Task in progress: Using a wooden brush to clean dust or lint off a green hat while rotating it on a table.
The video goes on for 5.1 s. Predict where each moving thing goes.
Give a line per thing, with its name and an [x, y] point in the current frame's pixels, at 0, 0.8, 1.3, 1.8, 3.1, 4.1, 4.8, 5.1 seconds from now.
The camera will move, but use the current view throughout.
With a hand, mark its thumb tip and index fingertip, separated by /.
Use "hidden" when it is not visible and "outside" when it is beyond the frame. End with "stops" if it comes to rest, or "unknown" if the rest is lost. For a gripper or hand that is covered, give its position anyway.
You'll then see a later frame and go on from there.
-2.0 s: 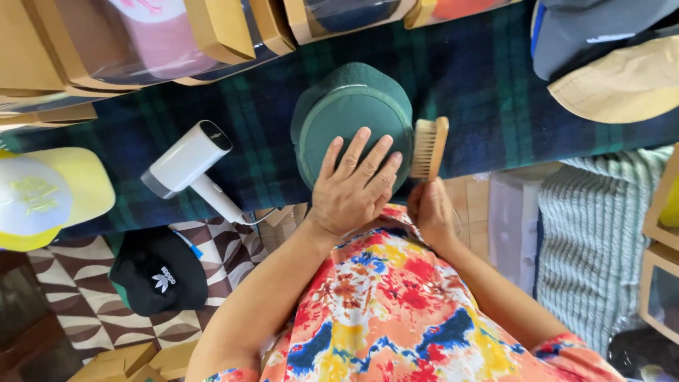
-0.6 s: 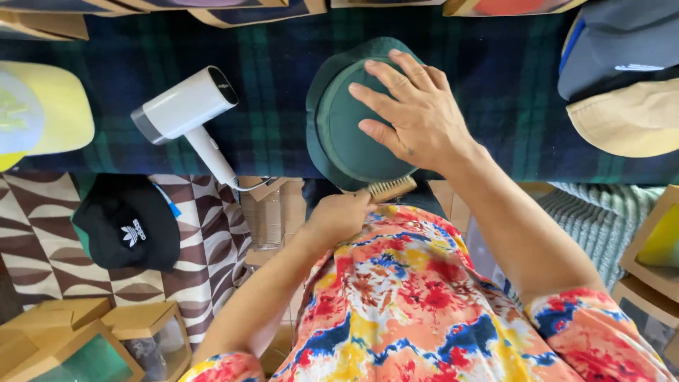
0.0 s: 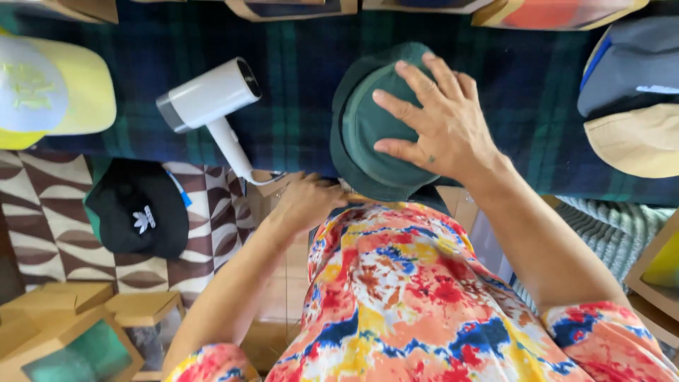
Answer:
wooden brush: [359, 198] [306, 188] [335, 132] [325, 82] [401, 15] [503, 72] [381, 124] [380, 85]
green bucket hat: [395, 121] [385, 116] [386, 117] [391, 115] [417, 99] [406, 115] [401, 126] [395, 128]
left hand: [339, 201]/[332, 197] [299, 200]/[297, 214] [321, 158]/[329, 160] [315, 104]/[313, 114] [412, 55]/[397, 64] [389, 185]/[353, 117] [346, 183]/[344, 169] [355, 174]/[355, 168]
right hand: [378, 142]/[379, 93] [380, 140]/[387, 93] [368, 159]/[388, 93] [370, 163]/[387, 113] [413, 136]/[441, 85] [487, 120]/[496, 102] [422, 138]/[430, 129] [431, 117]/[451, 111]

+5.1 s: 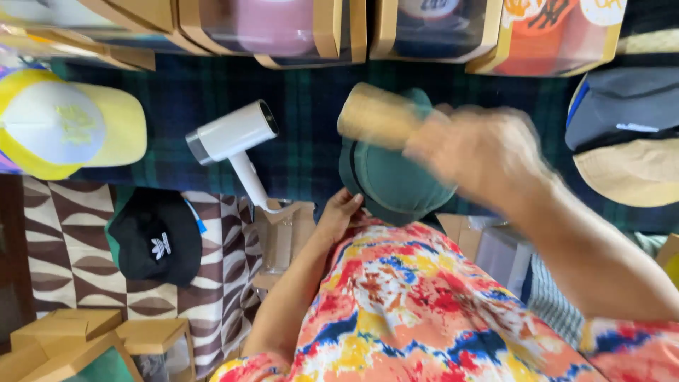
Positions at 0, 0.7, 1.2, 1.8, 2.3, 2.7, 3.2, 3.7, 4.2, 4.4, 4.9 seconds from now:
wooden brush: [387, 122] [426, 101] [358, 190] [490, 130] [465, 167] [478, 101] [455, 160] [468, 156] [489, 97] [479, 95] [487, 105]
green bucket hat: [399, 159] [399, 159] [402, 150] [403, 154] [405, 149] [397, 149] [403, 149] [403, 152] [408, 145] [408, 145] [414, 141]
left hand: [363, 202]/[362, 196] [361, 196]/[364, 194] [351, 199]/[357, 193] [361, 192]/[365, 189] [364, 192]/[369, 188] [364, 193]/[367, 191] [362, 192]/[365, 190] [359, 195]/[361, 188] [349, 192]/[345, 197] [412, 160]/[406, 131] [463, 110]/[478, 84]
right hand: [432, 149]/[449, 143] [452, 135]/[469, 128] [389, 185]/[400, 193] [491, 170]/[509, 176] [467, 203]/[473, 212] [485, 141]/[493, 164] [465, 177]/[453, 198] [473, 177]/[458, 202] [498, 136]/[495, 141] [466, 141]/[468, 138] [400, 161]/[400, 151]

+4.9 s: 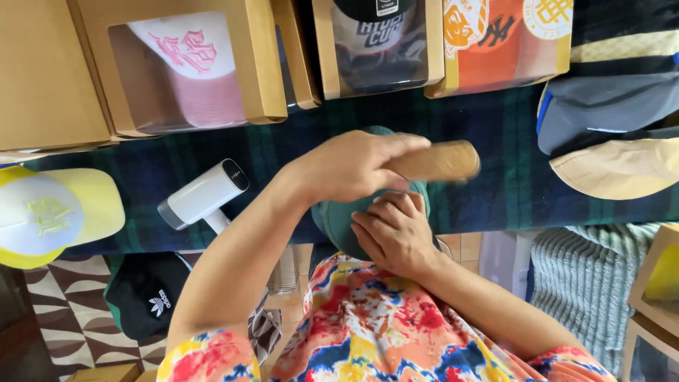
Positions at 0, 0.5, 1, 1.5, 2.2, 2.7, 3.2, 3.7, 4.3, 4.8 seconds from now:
wooden brush: [430, 162] [402, 137] [325, 158] [300, 199] [315, 231] [285, 256] [357, 255] [376, 278] [405, 250] [432, 244]
green bucket hat: [371, 193] [367, 196] [366, 193] [361, 193] [363, 205] [362, 204] [380, 186] [372, 191] stops
left hand: [406, 172]/[420, 138] [375, 142]/[385, 123] [314, 175]/[317, 158] [297, 225]/[287, 207] [324, 251]/[313, 233] [313, 255]/[326, 258] [324, 223]/[330, 225] [332, 229]/[332, 228] [344, 235]/[343, 236] [349, 235]/[350, 234]
right hand: [355, 225]/[354, 214] [354, 219]/[355, 213] [353, 218]/[354, 212] [354, 218]/[353, 213] [355, 214]/[358, 209] [330, 296]/[327, 262] [378, 272]/[386, 268] [405, 289]/[405, 280] [427, 255]/[431, 246] [451, 250]/[459, 243]

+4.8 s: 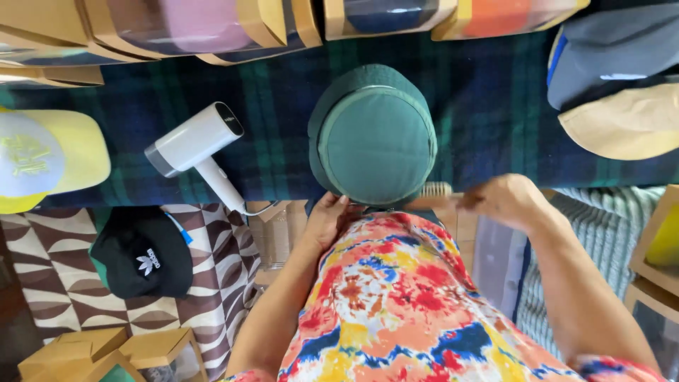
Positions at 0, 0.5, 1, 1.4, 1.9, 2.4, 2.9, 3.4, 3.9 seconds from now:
wooden brush: [433, 197] [477, 146] [446, 164] [426, 175] [420, 183] [373, 193] [432, 45] [406, 164] [437, 103]
left hand: [347, 191]/[348, 190] [340, 193]/[342, 197] [379, 196]/[350, 157] [376, 200]/[350, 157] [365, 197]/[344, 151] [367, 204]/[327, 151] [333, 195]/[336, 192] [345, 191]/[320, 156] [357, 198]/[336, 156]
right hand: [453, 201]/[461, 196] [494, 162]/[503, 175] [454, 190]/[434, 196] [420, 204]/[400, 221] [410, 218]/[403, 218] [411, 214]/[419, 202] [437, 100]/[453, 100] [437, 187]/[448, 189] [454, 120]/[457, 144]

